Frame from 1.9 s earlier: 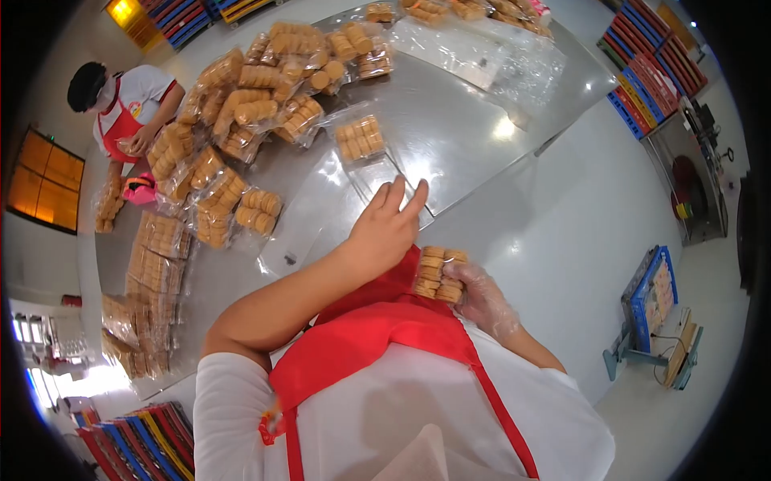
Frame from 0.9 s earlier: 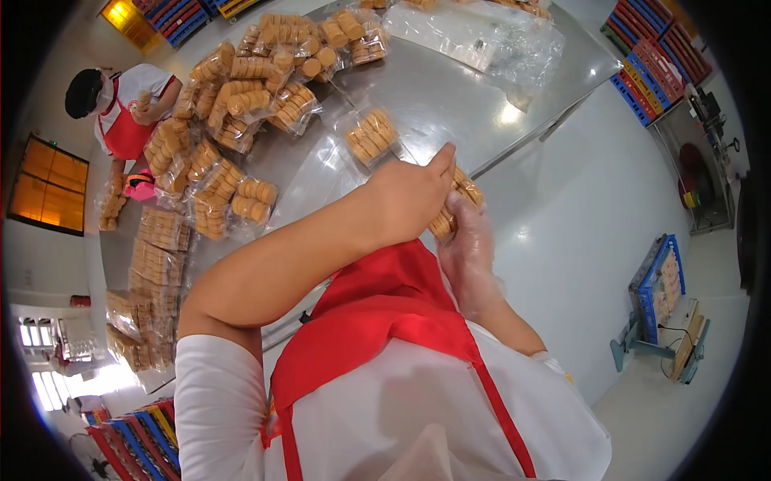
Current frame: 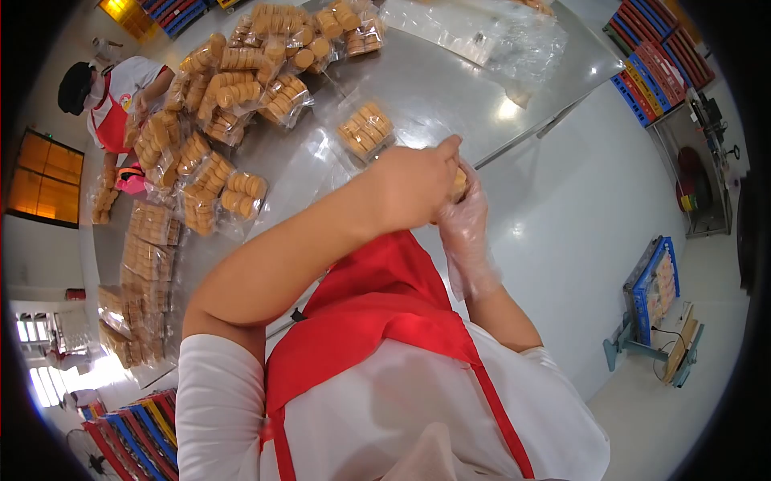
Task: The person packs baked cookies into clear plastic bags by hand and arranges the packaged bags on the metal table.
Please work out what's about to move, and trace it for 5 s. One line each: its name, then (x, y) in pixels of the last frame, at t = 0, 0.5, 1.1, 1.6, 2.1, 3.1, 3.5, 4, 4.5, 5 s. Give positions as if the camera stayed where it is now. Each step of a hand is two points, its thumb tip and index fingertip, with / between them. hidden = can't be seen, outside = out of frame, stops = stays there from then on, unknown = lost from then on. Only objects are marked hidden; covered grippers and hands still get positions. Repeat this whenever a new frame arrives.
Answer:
long clear bag of cookie packs: (370, 137) (384, 164) (371, 149) (352, 145) (339, 122) (314, 119) (336, 127) (391, 102) (388, 96) (388, 96)
small wrapped cookie pack: (457, 183) (387, 156) (360, 127) (337, 127) hidden hidden hidden hidden hidden hidden
small wrapped cookie pack: (284, 99) (284, 99) (284, 99) (284, 99) (284, 99) (284, 99) (284, 99) (284, 99) (289, 89) (319, 265)
left hand: (423, 194)/(448, 157) (445, 245)/(461, 213) (435, 256)/(451, 220) (323, 166)/(303, 151) (348, 167)/(325, 147) (275, 254)/(263, 230) (274, 253)/(261, 230) (291, 234)/(280, 213) (285, 103)/(283, 97) (281, 233)/(277, 232)
right hand: (431, 185)/(449, 156) (393, 161)/(399, 147) (382, 132)/(380, 131) (352, 170)/(352, 157) (324, 142)/(334, 141) (302, 124)/(304, 90) (356, 116)/(364, 116) (418, 96)/(419, 98) (472, 142)/(480, 138) (291, 221)/(294, 229)

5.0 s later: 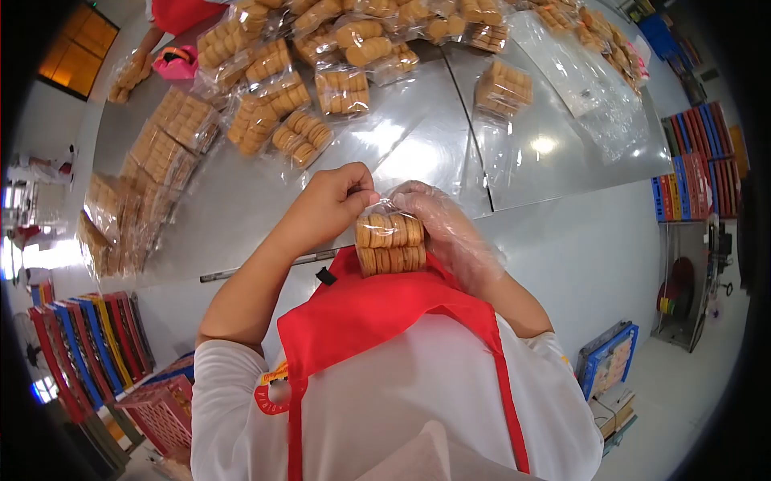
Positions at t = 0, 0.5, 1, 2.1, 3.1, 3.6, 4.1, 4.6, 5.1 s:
small wrapped cookie pack: (390, 242) (366, 211) (363, 199) (366, 215) (370, 242) (359, 244) (370, 257) (371, 266) (367, 270)
left hand: (373, 196)/(366, 192) (335, 199)/(332, 191) (336, 180)/(326, 179) (325, 208)/(319, 201) (339, 228)/(341, 230) (323, 224)/(323, 218) (336, 230)/(338, 235) (337, 242)/(344, 242) (329, 257)/(343, 247)
right hand: (399, 192)/(388, 198) (382, 199)/(382, 187) (378, 170)/(377, 169) (374, 196)/(370, 198) (365, 214)/(366, 216) (353, 212)/(350, 214) (356, 224)/(360, 218) (365, 236)/(371, 232) (377, 247)/(371, 245)

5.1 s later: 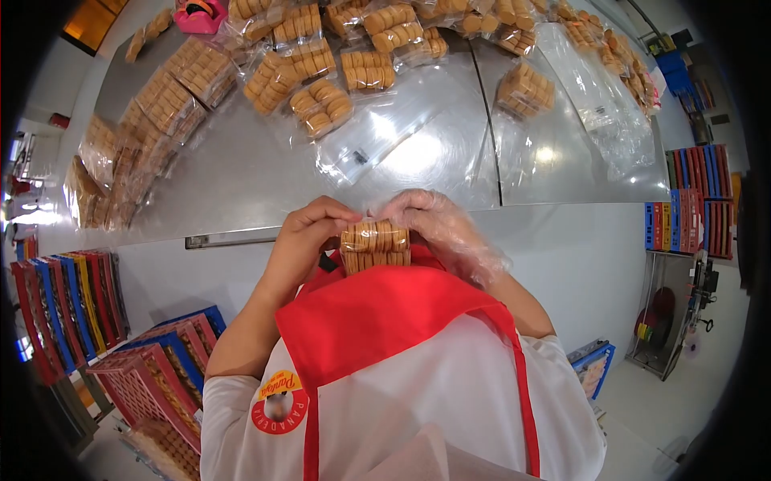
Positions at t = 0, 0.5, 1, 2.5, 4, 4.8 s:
long clear bag of cookie packs: (524, 106) (524, 106) (524, 106) (543, 115) (537, 104) (533, 105)
small wrapped cookie pack: (375, 245) (364, 237) (471, 191) (527, 200) (522, 108) (522, 113)
small wrapped cookie pack: (394, 26) (394, 26) (394, 26) (394, 26) (394, 26) (434, 210)
left hand: (338, 226)/(355, 217) (361, 207)/(368, 200) (467, 230)/(494, 185) (556, 186)/(575, 187) (480, 158)/(484, 155) (444, 153)/(441, 141)
right hand: (393, 219)/(385, 217) (376, 248)/(357, 197) (529, 193)/(491, 144) (537, 192)/(570, 185) (510, 121)/(522, 97) (470, 158)/(451, 156)

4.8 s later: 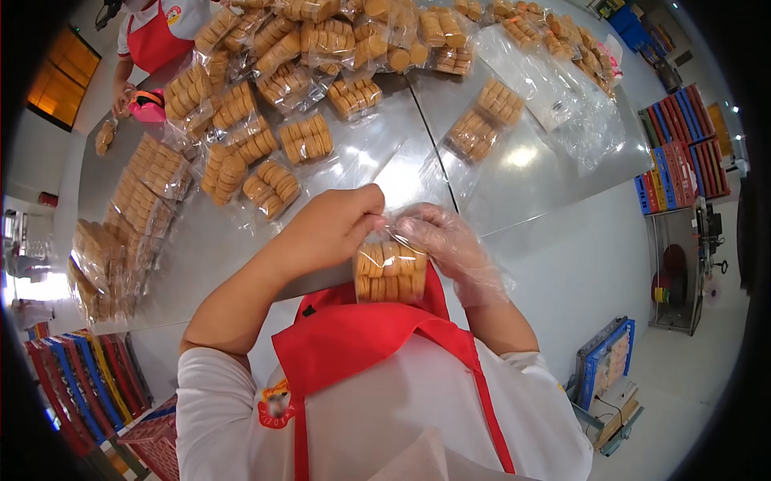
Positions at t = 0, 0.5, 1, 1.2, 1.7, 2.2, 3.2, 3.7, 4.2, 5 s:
long clear bag of cookie packs: (481, 126) (481, 126) (481, 126) (481, 126) (481, 126) (481, 126) (505, 142) (513, 178) (514, 189) (507, 198)
small wrapped cookie pack: (390, 271) (365, 295) (361, 304) (359, 308) (356, 316) (371, 293) (479, 219) (523, 259) (514, 231) (494, 227)
left hand: (378, 226)/(372, 214) (340, 269)/(347, 267) (339, 281)/(340, 270) (332, 293)/(339, 283) (336, 321)/(346, 302) (387, 267)/(390, 265) (484, 199)/(516, 198) (510, 255)/(540, 237) (507, 269)/(536, 250) (502, 283)/(523, 266)
right hand: (402, 226)/(389, 222) (367, 261)/(359, 260) (357, 273)/(352, 278) (360, 286)/(348, 288) (376, 310)/(356, 299) (379, 313)/(395, 243) (511, 232)/(508, 210) (541, 257)/(534, 237) (535, 256)/(527, 238) (517, 252)/(513, 244)

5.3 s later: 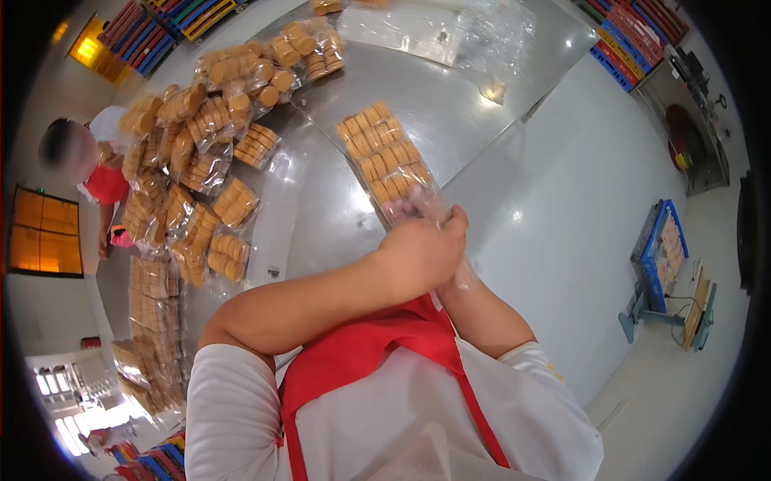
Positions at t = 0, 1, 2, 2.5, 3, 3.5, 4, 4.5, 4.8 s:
long clear bag of cookie packs: (388, 162) (285, 238) (157, 375) (125, 320) stops
empty clear plastic bag: (282, 228) (282, 228) (282, 228) (282, 228) (286, 229) (282, 198) (286, 213) (325, 165) (283, 151)
left hand: (435, 254)/(448, 229) (287, 275)/(243, 217) (129, 407)/(133, 395) (136, 327)/(128, 329) (281, 260)/(260, 245) (261, 242)/(262, 241) (278, 248)/(275, 249) (300, 226)/(304, 223) (214, 175)/(240, 181)
right hand: (423, 201)/(432, 191) (241, 210)/(243, 213) (225, 265)/(219, 257) (322, 225)/(320, 226) (319, 230)/(317, 233) (320, 223)/(319, 226) (311, 231)/(311, 230) (312, 121)/(310, 126) (269, 168)/(276, 170)

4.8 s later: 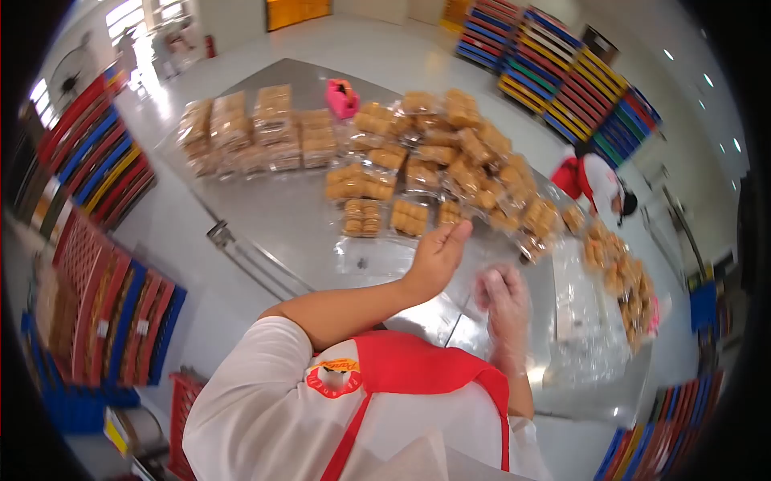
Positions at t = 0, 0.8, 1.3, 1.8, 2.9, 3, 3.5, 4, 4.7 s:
empty clear plastic bag: (472, 259) (514, 292) (520, 312) (528, 317) (519, 316) (514, 311) (538, 307) (534, 310) (467, 304)
left hand: (466, 232)/(463, 251) (514, 289)/(512, 291) (534, 282)/(519, 293) (535, 322)/(517, 331) (512, 341)/(516, 336) (511, 330)/(516, 326) (495, 321)/(531, 306) (548, 386)/(569, 374) (458, 251)/(457, 253)
right hand: (482, 276)/(479, 279) (521, 317)/(518, 321) (524, 340)/(528, 341) (536, 317)/(539, 318) (514, 335)/(520, 311) (520, 328)/(519, 322) (552, 324)/(557, 316) (518, 268)/(527, 243) (520, 380)/(538, 328)

